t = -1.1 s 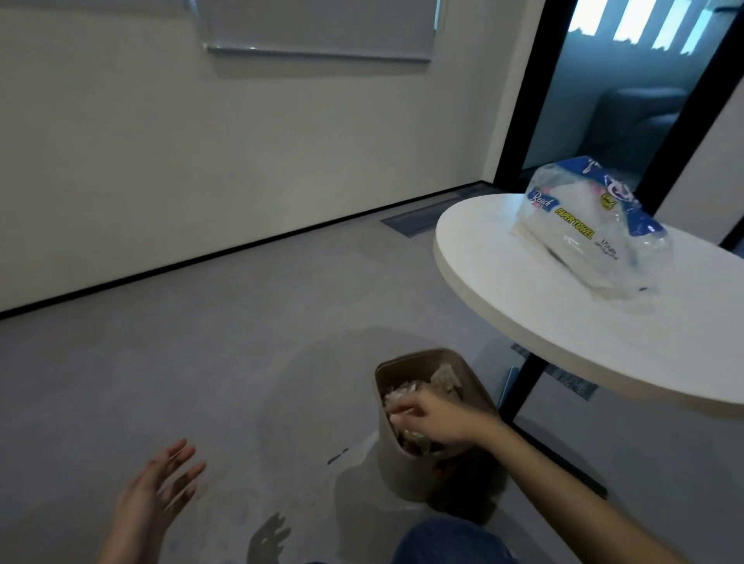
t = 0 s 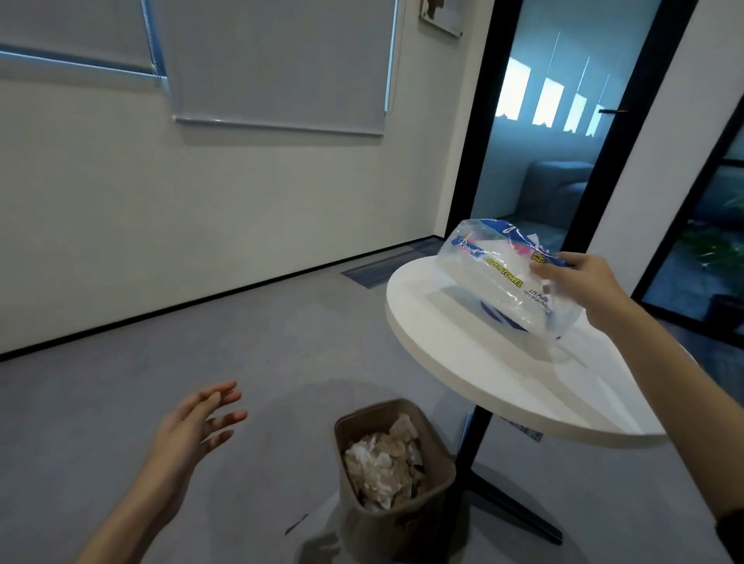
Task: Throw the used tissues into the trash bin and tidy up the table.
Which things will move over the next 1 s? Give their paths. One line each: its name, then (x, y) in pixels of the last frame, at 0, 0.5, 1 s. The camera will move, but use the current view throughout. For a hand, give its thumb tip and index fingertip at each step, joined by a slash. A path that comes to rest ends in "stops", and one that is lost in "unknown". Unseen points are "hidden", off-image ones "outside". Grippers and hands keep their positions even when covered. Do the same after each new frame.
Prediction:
clear and blue plastic paper towel pack: (511, 277) (503, 265) (487, 280)
left hand: (216, 394)/(235, 387) (258, 373)/(275, 367) (233, 359)/(252, 353)
right hand: (528, 268)/(536, 263) (521, 249)/(531, 251) (486, 275)/(510, 258)

